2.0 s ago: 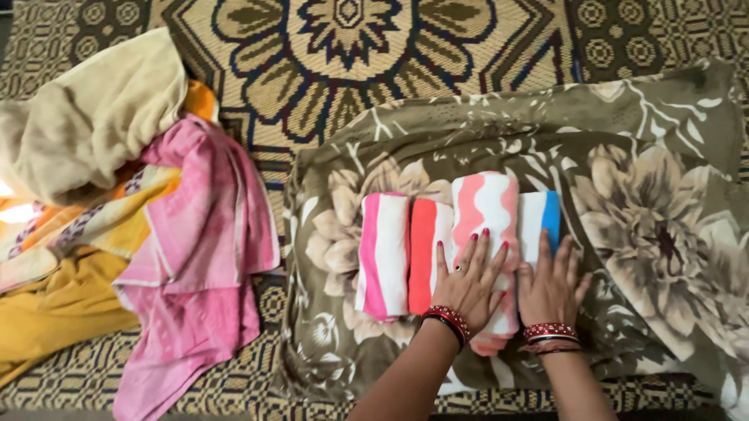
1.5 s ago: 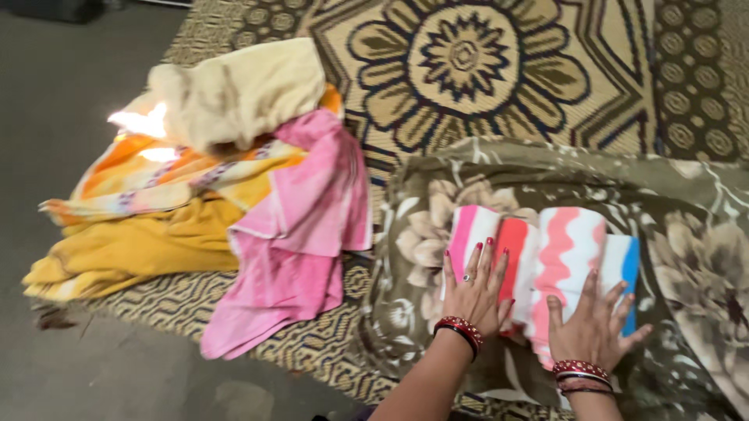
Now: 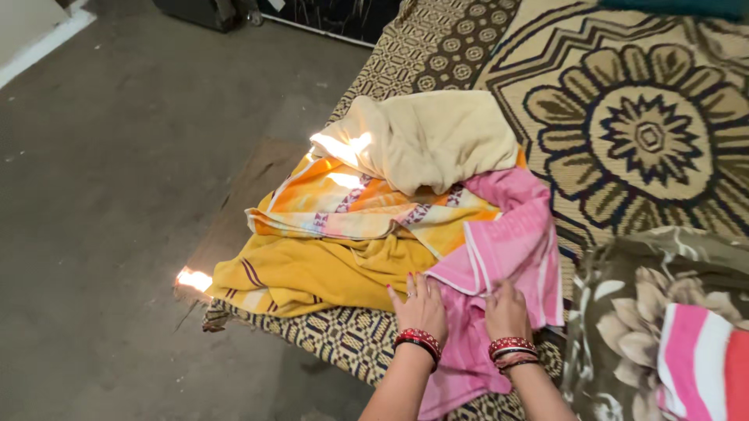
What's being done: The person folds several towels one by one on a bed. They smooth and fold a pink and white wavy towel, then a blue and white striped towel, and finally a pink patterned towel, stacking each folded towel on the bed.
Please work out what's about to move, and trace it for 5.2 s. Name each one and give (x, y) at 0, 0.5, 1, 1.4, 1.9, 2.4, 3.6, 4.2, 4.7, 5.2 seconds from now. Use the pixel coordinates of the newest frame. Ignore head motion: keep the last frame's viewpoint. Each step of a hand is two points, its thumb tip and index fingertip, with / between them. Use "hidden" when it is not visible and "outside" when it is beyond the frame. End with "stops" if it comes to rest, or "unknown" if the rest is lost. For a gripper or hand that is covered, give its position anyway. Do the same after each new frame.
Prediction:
pink floral patterned towel: (494, 275) (493, 265) (492, 273) (480, 299) (485, 295) (538, 281) (524, 243) (526, 165) (460, 223) (423, 215)
left hand: (434, 304)/(428, 277) (429, 278)/(430, 252) (427, 199)/(430, 193) (487, 204)/(485, 197) (531, 212)/(532, 205) (585, 180)/(581, 168) (558, 169)/(562, 138) outside (389, 153)/(368, 150) (411, 187)/(405, 181)
right hand: (490, 293)/(498, 282) (492, 258)/(498, 255) (580, 172)/(589, 172) (511, 185)/(520, 182) (521, 239)/(542, 211) (602, 215)/(645, 163) (585, 161)/(607, 128) (710, 188)/(696, 160) (563, 176)/(565, 176) (442, 172)/(444, 163)

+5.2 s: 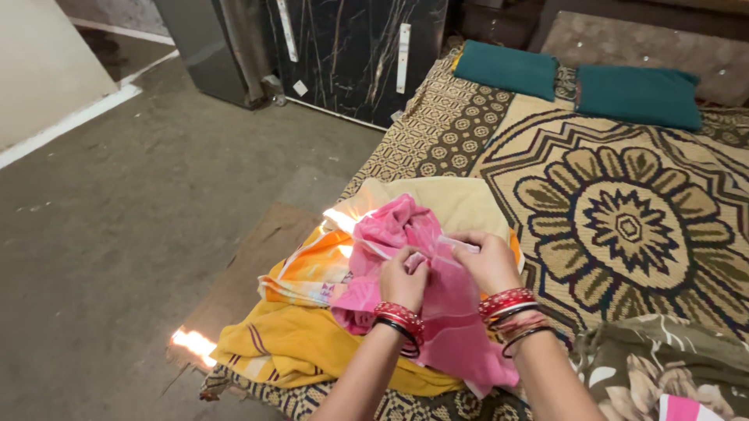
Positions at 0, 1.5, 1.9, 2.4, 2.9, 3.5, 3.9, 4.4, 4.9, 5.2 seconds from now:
pink floral patterned towel: (431, 287) (559, 243) (559, 231) (511, 248) (462, 271) (429, 297) (434, 292) (510, 260) (577, 251) (591, 258)
left hand: (424, 261)/(418, 256) (382, 179)/(380, 181) (359, 85)/(340, 77) (290, 46)/(284, 60) (440, 238)/(438, 244) (438, 260)/(439, 259) (438, 273)/(440, 254) (421, 226)/(423, 212) (445, 215)/(495, 210) (457, 133)/(499, 115)
right hand: (453, 250)/(453, 242) (734, 137)/(728, 126) outside outside (514, 224)/(520, 214) (452, 262)/(448, 247) (458, 255)/(455, 241) (712, 141)/(717, 134) outside outside

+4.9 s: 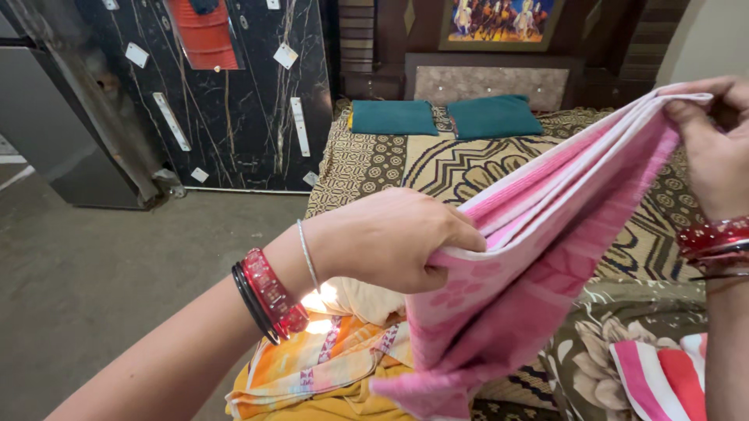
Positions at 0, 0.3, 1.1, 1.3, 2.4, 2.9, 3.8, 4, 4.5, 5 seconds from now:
pink floral patterned towel: (521, 263) (531, 265) (551, 243) (554, 247) (499, 341) (494, 379) (482, 360) (481, 357) (486, 366) (483, 363)
left hand: (428, 272)/(461, 255) (416, 209)/(440, 188) (449, 128)/(435, 83) (436, 102)/(428, 58) (445, 417)/(445, 406) outside outside outside outside outside
right hand: (672, 95)/(678, 93) (716, 80)/(714, 77) outside outside (626, 420)/(616, 409) outside outside outside outside outside

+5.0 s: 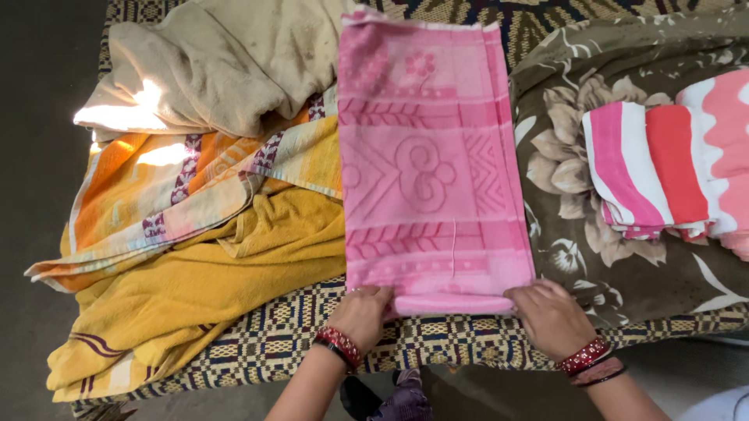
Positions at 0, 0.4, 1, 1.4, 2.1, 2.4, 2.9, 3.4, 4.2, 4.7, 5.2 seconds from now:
pink floral patterned towel: (431, 173) (433, 171) (437, 174) (439, 184) (439, 180) (438, 176) (442, 202) (437, 196) (446, 210) (448, 207) (445, 213)
left hand: (377, 306)/(388, 289) (385, 284)/(390, 267) (409, 301)/(410, 278) (406, 299)/(406, 291) (442, 297)/(428, 269) (436, 279)/(432, 247) (453, 299)/(442, 282) (446, 282)/(443, 253) (463, 301)/(446, 272) (446, 281)/(443, 255) (455, 295)/(439, 258)
right hand: (524, 305)/(513, 290) (512, 284)/(517, 273) (503, 303)/(501, 273) (507, 296)/(500, 282) (477, 303)/(484, 264) (489, 276)/(473, 248) (494, 288)/(483, 270) (480, 288)/(466, 252) (480, 310)/(475, 256) (483, 277)/(470, 247) (479, 275)/(458, 239)

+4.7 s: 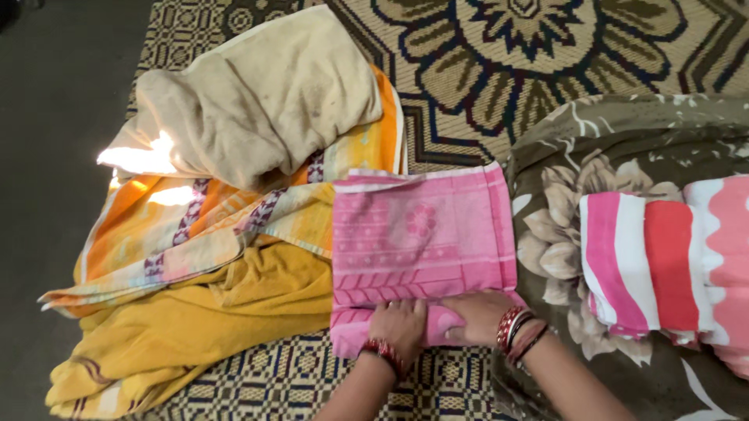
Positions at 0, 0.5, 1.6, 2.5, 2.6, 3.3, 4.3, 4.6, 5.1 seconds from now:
pink floral patterned towel: (424, 260) (420, 265) (431, 302) (429, 317) (425, 318) (424, 323) (429, 319) (432, 319) (436, 318)
left hand: (414, 333)/(416, 306) (420, 350)/(411, 308) (412, 346)/(418, 315) (409, 369)/(416, 322) (409, 366)/(415, 319) (402, 350)/(409, 308) (416, 346)/(420, 326) (421, 342)/(424, 316) (421, 345)/(422, 323)
right hand: (447, 338)/(440, 303) (447, 332)/(430, 293) (450, 373)/(442, 314) (453, 367)/(434, 308) (454, 366)/(436, 312) (427, 321)/(423, 302) (338, 300)/(339, 283) (333, 288)/(335, 282) (351, 259)/(357, 261)

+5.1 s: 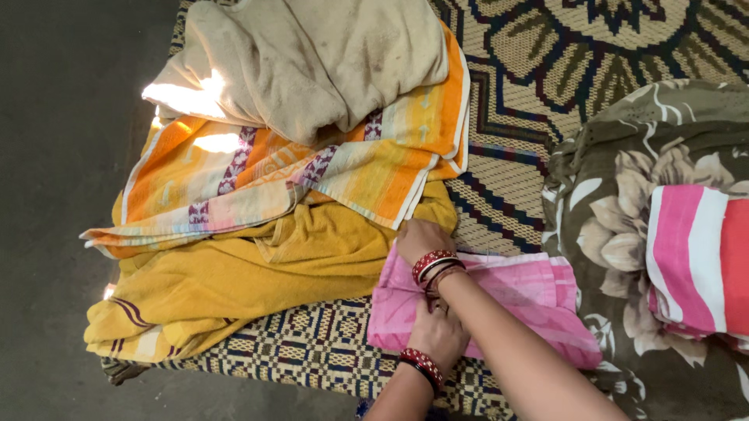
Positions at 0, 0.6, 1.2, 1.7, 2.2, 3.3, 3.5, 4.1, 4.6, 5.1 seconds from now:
pink floral patterned towel: (482, 304) (480, 305) (477, 304) (472, 277) (464, 281) (629, 254) (615, 255) (705, 240) (602, 256) (625, 253)
left hand: (461, 329)/(462, 307) (463, 322)/(462, 302) (453, 342)/(459, 292) (457, 283)/(449, 248) (453, 308)/(445, 297) (637, 331)/(606, 297) (609, 322)/(590, 302) (637, 244)/(669, 256) (565, 306)/(568, 311) (623, 348)/(587, 302)
right hand: (401, 235)/(406, 236) (434, 256)/(441, 247) (484, 360)/(493, 300) (496, 301)/(489, 254) (493, 300)/(489, 259) (658, 273)/(632, 266) (654, 268)/(635, 261) (702, 274)/outside (634, 276)/(673, 274) (652, 278)/(702, 276)

